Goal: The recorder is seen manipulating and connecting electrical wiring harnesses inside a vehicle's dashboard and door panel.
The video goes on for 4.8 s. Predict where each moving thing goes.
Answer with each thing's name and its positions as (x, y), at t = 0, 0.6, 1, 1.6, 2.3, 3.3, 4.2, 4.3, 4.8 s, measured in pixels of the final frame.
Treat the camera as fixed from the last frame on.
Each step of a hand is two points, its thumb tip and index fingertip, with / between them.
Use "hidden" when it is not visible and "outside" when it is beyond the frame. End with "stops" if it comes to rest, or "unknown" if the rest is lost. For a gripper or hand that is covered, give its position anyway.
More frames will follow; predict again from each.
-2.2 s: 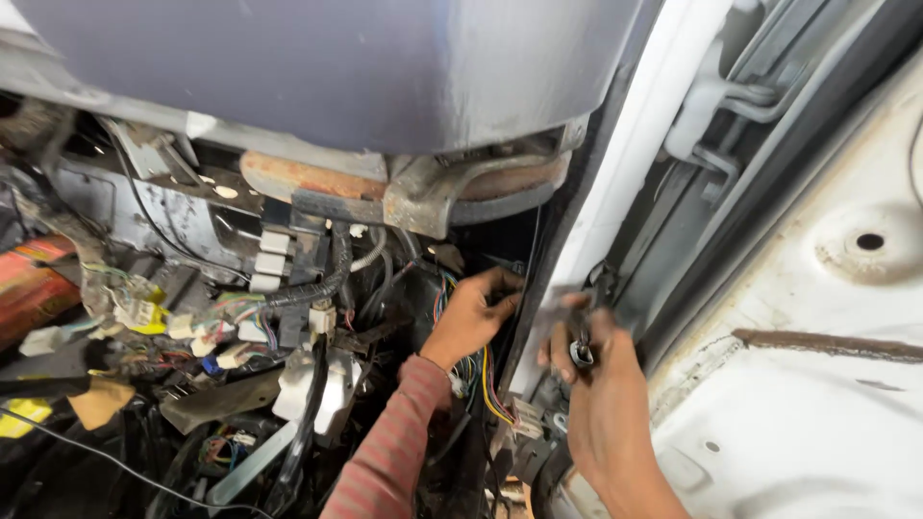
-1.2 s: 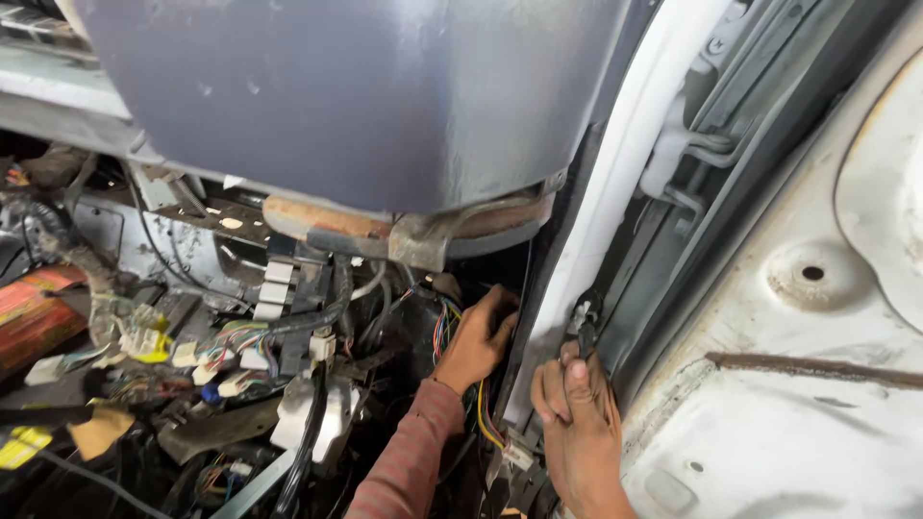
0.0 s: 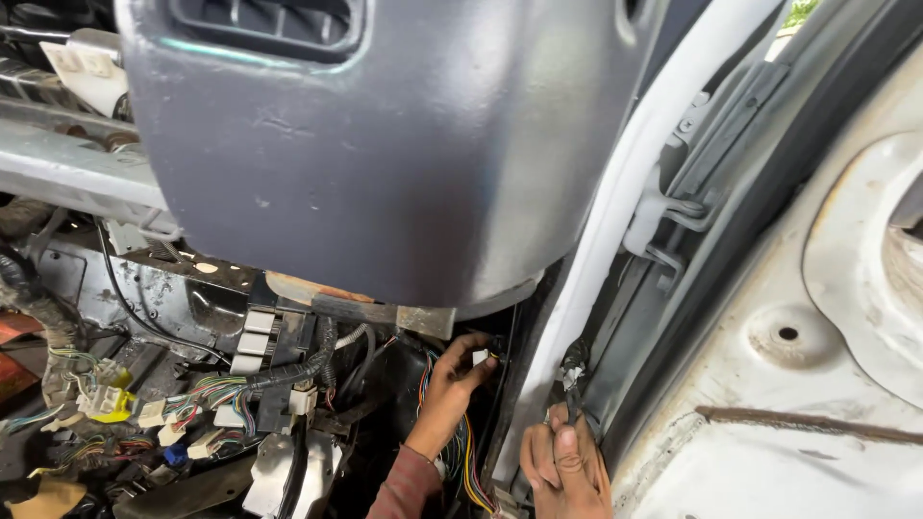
black wiring harness with white connectors: (573, 378) (576, 352) (577, 337) (580, 361) (584, 387) (574, 387) (566, 371) (561, 376) (570, 376)
left hand: (493, 361)/(490, 338) (564, 401)/(590, 361) (584, 384)/(587, 294) (587, 399)/(619, 308) (489, 365)/(487, 331) (496, 362)/(495, 341) (492, 375)/(488, 337) (491, 373)/(487, 337) (493, 384)/(492, 354)
right hand: (575, 419)/(545, 418) (561, 437)/(551, 410) (560, 446)/(548, 424) (556, 450)/(541, 429) (567, 404)/(538, 414) (573, 399)/(556, 402) (543, 382)/(592, 365) (539, 386)/(595, 372) (557, 390)/(578, 389)

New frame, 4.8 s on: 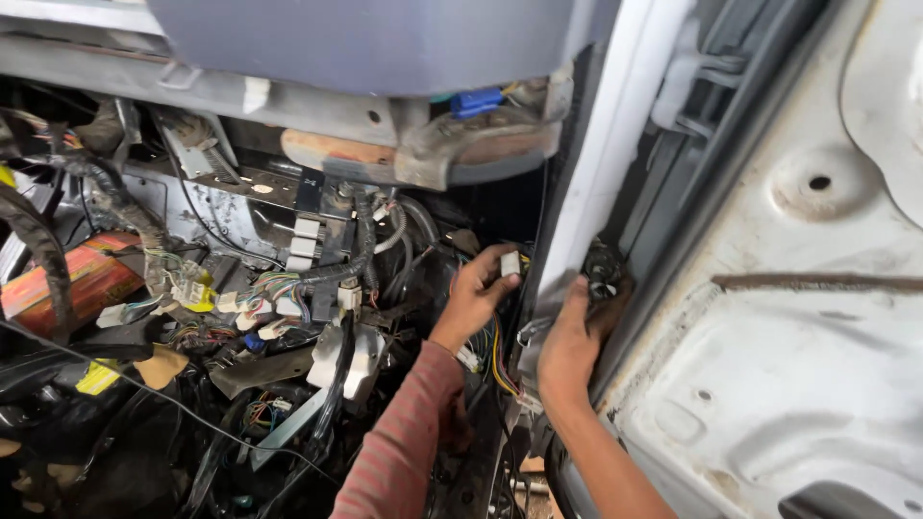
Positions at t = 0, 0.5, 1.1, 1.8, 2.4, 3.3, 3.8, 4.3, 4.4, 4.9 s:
black wiring harness with white connectors: (596, 280) (594, 291) (591, 283) (557, 300) (587, 250) (578, 261) (503, 257) (517, 249) (521, 247) (534, 247)
left hand: (517, 288)/(518, 260) (525, 287)/(527, 257) (523, 286)/(529, 257) (513, 279)/(513, 244) (498, 271)/(499, 239) (494, 269)/(493, 242) (509, 269)/(503, 241) (502, 268)/(504, 238) (503, 264)/(505, 236) (510, 271)/(510, 242)
right hand: (578, 290)/(604, 294) (561, 301)/(627, 287) (536, 325)/(614, 264) (603, 291)/(629, 283) (607, 302)/(598, 259) (607, 302)/(597, 268) unknown

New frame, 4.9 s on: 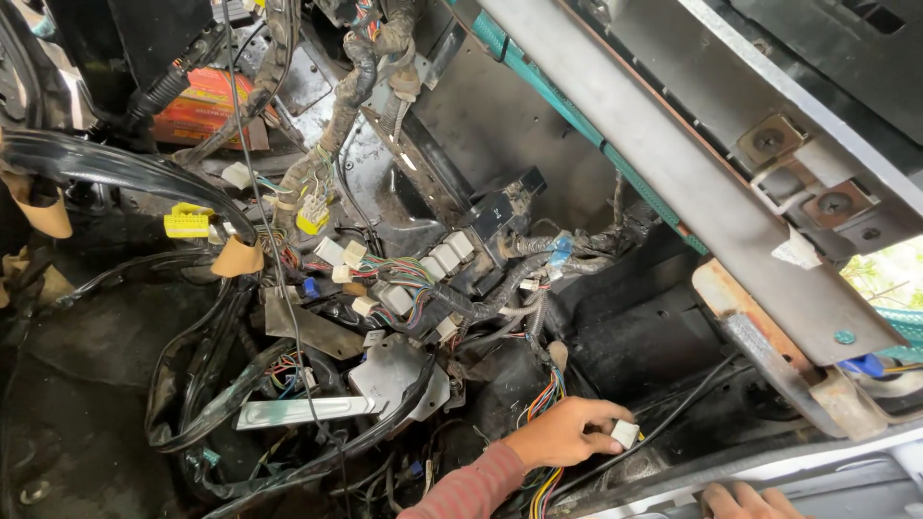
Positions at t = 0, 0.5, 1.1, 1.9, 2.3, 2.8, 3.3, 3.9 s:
black wiring harness with white connectors: (627, 434) (627, 435) (725, 503) outside outside outside outside outside
left hand: (617, 448)/(632, 423) (619, 441)/(634, 426) (620, 440)/(632, 436) (624, 446)/(633, 423) (616, 454)/(634, 427) (595, 454)/(633, 439) (611, 461)/(619, 443) (597, 460)/(626, 456)
right hand: (715, 504)/(712, 480) (729, 514)/(730, 490) outside/(729, 495) outside outside/(730, 517) outside/(748, 502) outside outside

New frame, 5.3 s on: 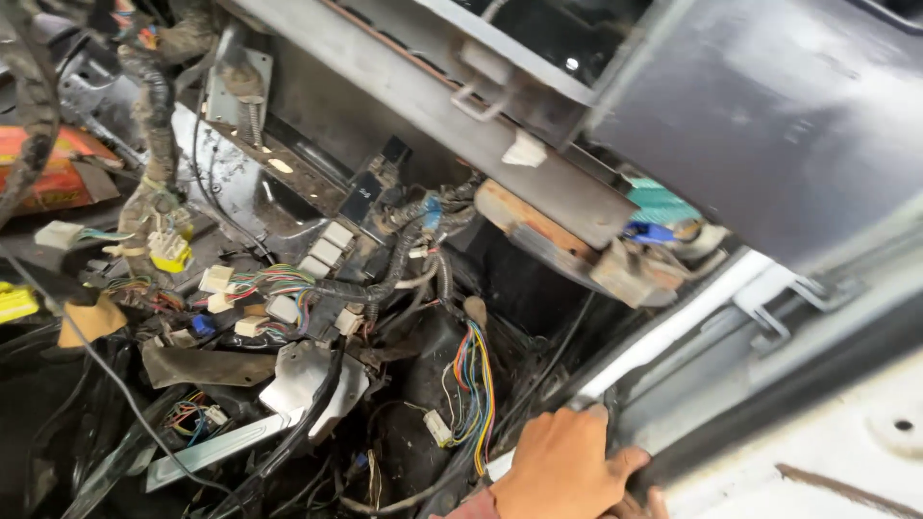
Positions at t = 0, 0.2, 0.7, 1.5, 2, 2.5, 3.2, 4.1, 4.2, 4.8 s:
black wiring harness with white connectors: hidden (609, 402) (642, 412) (648, 422) (645, 445) (648, 448) (650, 425) (621, 448) stops
left hand: (638, 457)/(599, 437) (615, 444)/(597, 409) (645, 441)/(639, 402) (661, 459)/(647, 422) (653, 468)/(659, 418) (696, 452)/(700, 437) (654, 456)/(646, 437) (600, 357)/(608, 341) (596, 362)/(602, 346) (579, 377)/(588, 356)

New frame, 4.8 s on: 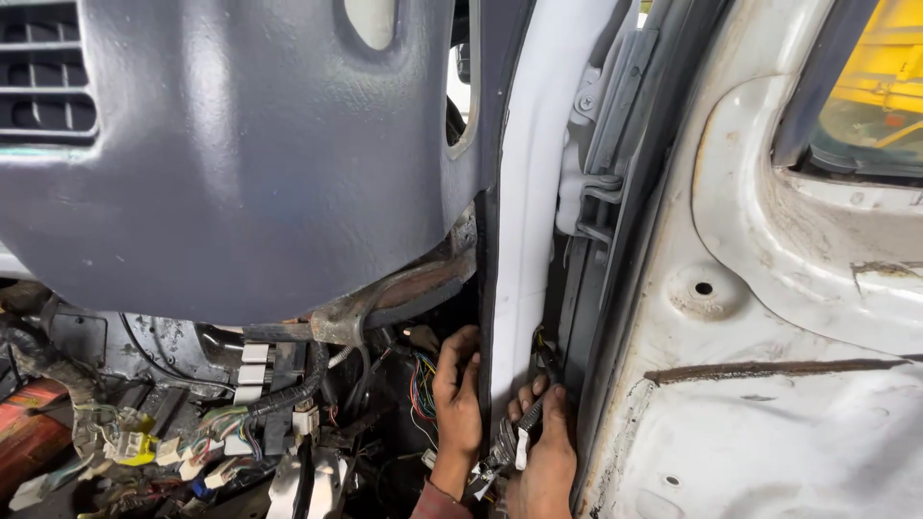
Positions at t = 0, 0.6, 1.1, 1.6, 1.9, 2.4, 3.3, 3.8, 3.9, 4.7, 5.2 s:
black wiring harness with white connectors: (539, 401) (553, 380) (545, 378) (536, 389) (535, 352) (484, 496) (479, 496) (533, 380) (531, 377) (533, 375) (541, 387)
left hand: (477, 359)/(478, 334) (480, 368)/(491, 343) (474, 361)/(480, 333) (467, 352)/(472, 322) (467, 348)/(482, 323) (464, 367)/(483, 337) (461, 368)/(482, 340) (463, 372)/(482, 343) (463, 371)/(481, 342) (463, 370)/(482, 343) (471, 374)/(489, 348)
right hand: (564, 388)/(533, 389) (567, 390)/(542, 390) (553, 406)/(531, 418) (521, 407)/(545, 357) (511, 396)/(540, 339) (498, 430)/(536, 348) (504, 435)/(541, 346) (530, 382)/(536, 348) (532, 382)/(538, 345) (525, 396)/(541, 336) (522, 386)/(548, 343)

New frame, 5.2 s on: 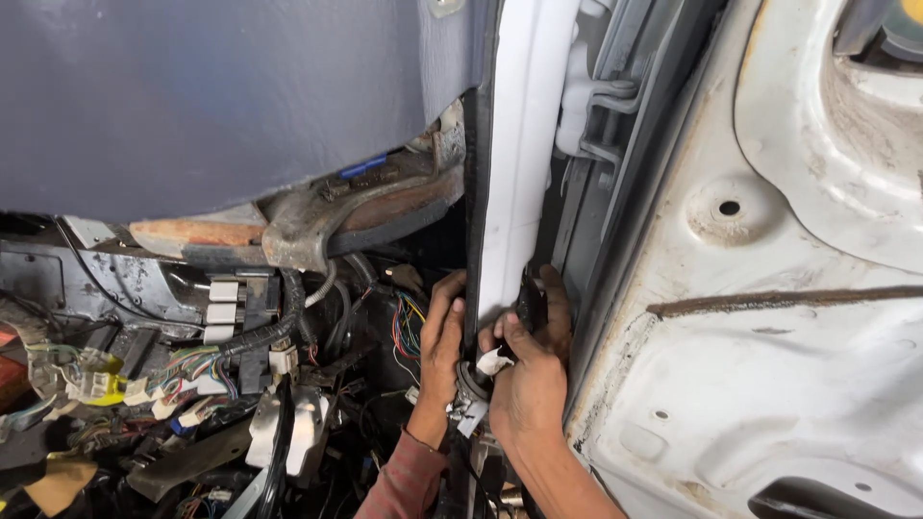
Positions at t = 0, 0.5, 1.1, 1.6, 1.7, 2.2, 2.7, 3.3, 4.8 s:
black wiring harness with white connectors: (529, 313) (527, 318) (528, 319) (549, 313) (547, 310) (525, 409) (553, 498) (475, 456) (485, 425)
left hand: (455, 300)/(474, 275) (457, 308)/(472, 281) (536, 353)/(515, 328) (564, 326)/(558, 321) (562, 325)/(557, 317) (531, 475)/(528, 431) outside/(556, 476) (470, 390)/(474, 379) (445, 355)/(397, 301)
right hand: (509, 311)/(538, 267) (517, 313)/(533, 273) (531, 395)/(515, 369) (551, 406)/(513, 370) (546, 414)/(512, 377) (567, 445)/(524, 391) (579, 475)/(523, 451) (488, 468)/(500, 435) (523, 410)/(518, 449)

